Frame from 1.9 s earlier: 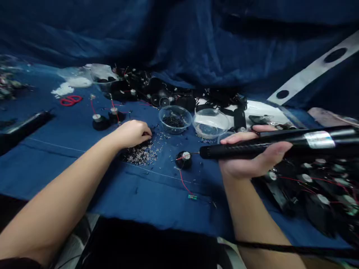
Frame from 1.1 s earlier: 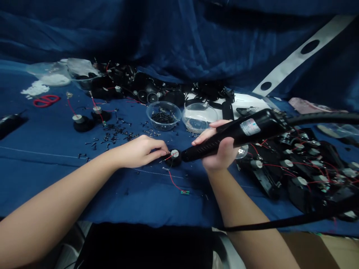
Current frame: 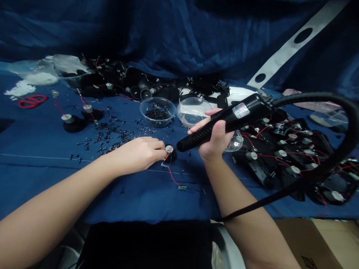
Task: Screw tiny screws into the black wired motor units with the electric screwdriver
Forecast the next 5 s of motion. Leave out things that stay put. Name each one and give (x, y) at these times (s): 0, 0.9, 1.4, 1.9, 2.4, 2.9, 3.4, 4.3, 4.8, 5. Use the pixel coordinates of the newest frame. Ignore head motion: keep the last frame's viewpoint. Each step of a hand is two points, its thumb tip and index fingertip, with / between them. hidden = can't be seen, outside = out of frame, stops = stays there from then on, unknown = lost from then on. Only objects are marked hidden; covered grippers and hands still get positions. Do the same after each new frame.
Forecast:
black electric screwdriver: (223, 123) (225, 124) (225, 124) (225, 123) (224, 123) (223, 123) (223, 125) (248, 129) (240, 126) (241, 127)
left hand: (164, 155)/(162, 159) (162, 154)/(161, 158) (162, 154)/(160, 158) (155, 150)/(158, 151) (163, 156)/(163, 159) (162, 165)/(159, 162) (159, 152)/(163, 146) (150, 136)/(151, 138) (155, 132)/(154, 132) (162, 140)/(160, 136)
right hand: (220, 119)/(207, 115) (217, 122)/(205, 115) (216, 124)/(205, 114) (217, 123)/(204, 116) (218, 124)/(203, 114) (221, 122)/(203, 115) (217, 123)/(204, 116) (258, 121)/(226, 113) (273, 116)/(228, 113) (274, 114)/(231, 113)

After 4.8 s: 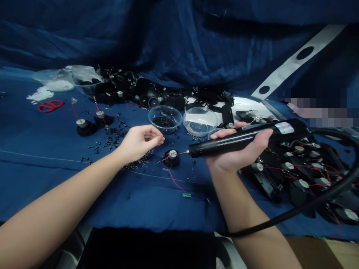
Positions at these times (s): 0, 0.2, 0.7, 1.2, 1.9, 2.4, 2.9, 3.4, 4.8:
black electric screwdriver: (247, 138) (248, 139) (245, 140) (236, 139) (238, 135) (240, 135) (242, 134) (241, 134) (234, 131)
left hand: (162, 139)/(161, 139) (170, 147)/(167, 143) (176, 153)/(174, 149) (173, 147)/(174, 146) (173, 169)/(176, 171) (176, 166)/(183, 166) (169, 157)/(171, 160) (166, 154)/(166, 157) (174, 162)/(177, 164)
right hand: (279, 131)/(235, 125) (279, 129)/(238, 125) (286, 134)/(240, 128) (276, 134)/(237, 128) (273, 126)/(241, 127) (277, 126)/(245, 126) (276, 127)/(244, 126) (275, 126)/(242, 125) (260, 113)/(229, 121)

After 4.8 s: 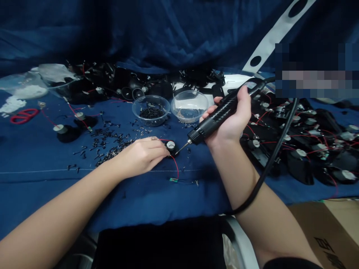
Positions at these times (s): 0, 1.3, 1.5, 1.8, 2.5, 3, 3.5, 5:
black electric screwdriver: (224, 111) (238, 109) (235, 112) (231, 114) (178, 100) (196, 99) (246, 92) (208, 107)
left hand: (166, 154)/(170, 156) (166, 151)/(169, 151) (167, 151)/(169, 150) (167, 150)/(170, 151) (167, 151)/(168, 152) (168, 151)/(169, 151) (166, 157)/(170, 148) (125, 144)/(132, 145)
right hand: (250, 85)/(217, 100) (239, 106)/(209, 104) (229, 109)/(203, 111) (221, 113)/(201, 111) (152, 123)/(159, 116) (188, 102)/(175, 101) (236, 86)/(211, 93) (206, 101)/(189, 106)

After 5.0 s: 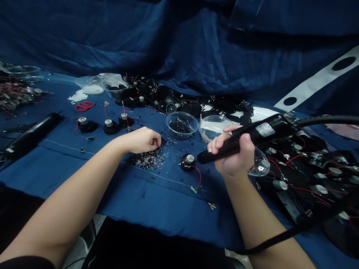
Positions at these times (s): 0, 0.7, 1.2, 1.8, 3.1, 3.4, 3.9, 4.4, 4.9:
black electric screwdriver: (247, 137) (245, 138) (262, 144) (262, 144) (265, 144) (260, 141) (258, 141) (274, 140) (272, 140)
black plastic cover: hidden hidden hidden hidden hidden hidden (189, 104) (162, 122) (160, 155)
left hand: (153, 147)/(158, 149) (153, 155)/(156, 159) (176, 149)/(177, 149) (189, 156)/(193, 155) (190, 160)/(197, 158) (181, 102)/(180, 104) (191, 103)/(191, 97) (162, 124)/(163, 113) (161, 167)/(168, 143)
right hand: (247, 133)/(227, 132) (245, 133)/(226, 132) (312, 135)/(264, 132) (315, 137)/(254, 131) (307, 135)/(255, 131) (302, 132)/(261, 129) (301, 130)/(256, 129) (327, 136)/(272, 128) (317, 134)/(267, 129)

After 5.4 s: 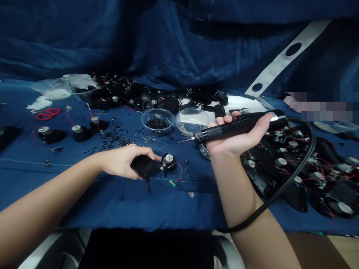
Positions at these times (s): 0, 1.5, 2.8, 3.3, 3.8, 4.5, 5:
black motor unit with red wire: (168, 161) (168, 161) (168, 161) (173, 168) stops
black plastic cover: (145, 166) (156, 161) (154, 161) (158, 164) stops
left hand: (140, 175)/(153, 164) (160, 172)/(168, 161) (155, 170)/(164, 162) (161, 174)/(167, 167) (164, 174)/(170, 170) (161, 175)/(168, 166) (162, 176)/(169, 169)
right hand: (277, 116)/(237, 117) (274, 115)/(233, 116) (276, 112)/(234, 117) (273, 111)/(233, 117) (269, 111)/(230, 117) (266, 112)/(228, 117) (271, 111)/(228, 117)

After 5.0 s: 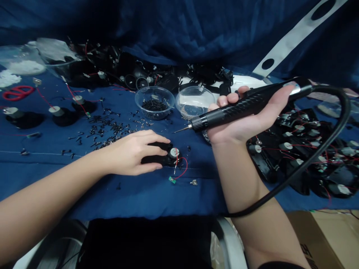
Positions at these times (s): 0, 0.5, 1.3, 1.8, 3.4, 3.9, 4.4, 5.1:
black electric screwdriver: (247, 105) (246, 104) (258, 97) (231, 90) (220, 99) (209, 99) (213, 103) (206, 99)
black motor unit with red wire: (173, 155) (175, 156) (177, 156) (179, 157) (182, 160) hidden hidden (178, 160)
black plastic cover: (158, 152) (160, 153) (162, 156) (166, 160) (165, 151) hidden hidden (165, 152)
left hand: (161, 165)/(169, 156) (164, 166)/(169, 159) (168, 144)/(166, 147) (172, 151)/(167, 152) (174, 165)/(171, 150) unknown
right hand: (307, 81)/(244, 93) (299, 84)/(243, 92) (288, 72)/(229, 89) (216, 86)/(189, 107) (188, 111)/(178, 116) (178, 116)/(171, 107) (179, 125)/(171, 110) (176, 107)/(176, 108)

